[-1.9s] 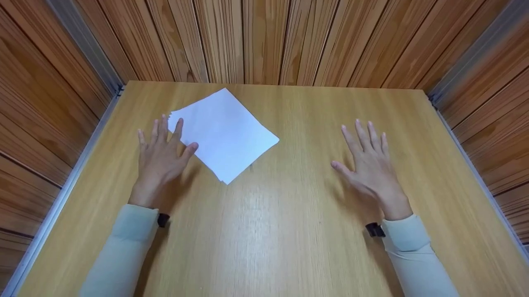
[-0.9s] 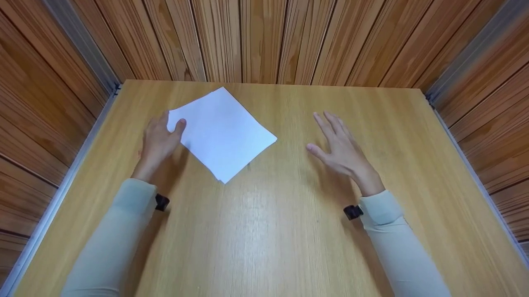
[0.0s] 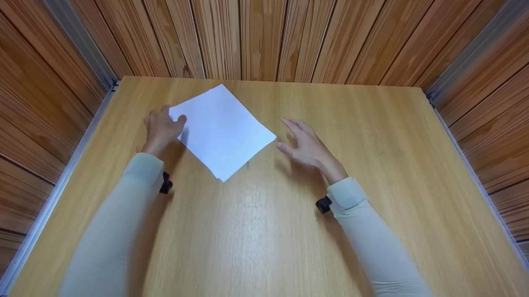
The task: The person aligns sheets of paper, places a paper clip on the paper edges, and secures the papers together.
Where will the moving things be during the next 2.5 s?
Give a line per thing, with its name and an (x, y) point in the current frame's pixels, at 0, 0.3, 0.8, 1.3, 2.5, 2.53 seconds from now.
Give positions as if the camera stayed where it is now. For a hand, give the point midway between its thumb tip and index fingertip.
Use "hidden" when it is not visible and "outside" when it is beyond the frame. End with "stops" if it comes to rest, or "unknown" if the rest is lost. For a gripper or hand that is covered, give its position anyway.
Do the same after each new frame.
left hand: (181, 110) (182, 113) (183, 115) (186, 119) (189, 125) (189, 125)
right hand: (284, 132) (276, 136) (266, 137) (261, 138) (258, 144) (258, 144)

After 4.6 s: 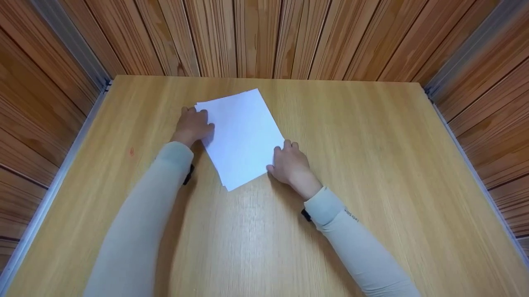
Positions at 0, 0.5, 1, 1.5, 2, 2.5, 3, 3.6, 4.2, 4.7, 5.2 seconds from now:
stack of white paper sheets: (242, 137) (248, 138) (256, 140) (260, 141) (261, 140) (262, 140) (265, 142) (267, 143) stops
left hand: (213, 121) (221, 120) (229, 119) (235, 118) (238, 116) (239, 115) (243, 114) (248, 114) (250, 115) (248, 114) (243, 115)
right hand: (277, 161) (282, 164) (287, 168) (291, 170) (293, 170) (295, 171) (297, 173) (299, 176) (299, 177) (305, 170) (316, 156)

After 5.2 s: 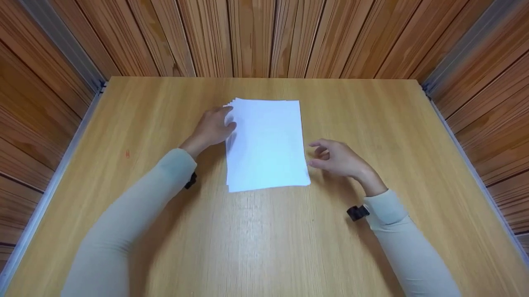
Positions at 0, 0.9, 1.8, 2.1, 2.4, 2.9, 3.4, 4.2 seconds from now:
left hand: (239, 115) (232, 121) (232, 126) (232, 125) (232, 124) (232, 123) stops
right hand: (313, 156) (322, 135) (316, 131) (314, 131) (314, 131) (312, 130) stops

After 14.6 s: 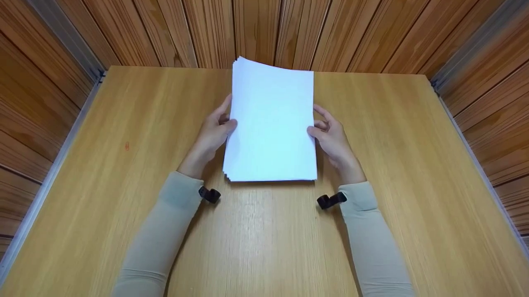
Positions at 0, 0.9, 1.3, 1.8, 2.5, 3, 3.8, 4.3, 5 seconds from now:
stack of white paper sheets: (272, 122) (274, 111) (276, 104) (278, 97) (280, 93) (281, 93) (284, 100) (284, 100) (282, 95)
left hand: (237, 106) (236, 100) stops
right hand: (315, 117) (318, 108) (322, 105) (327, 101) (330, 101) stops

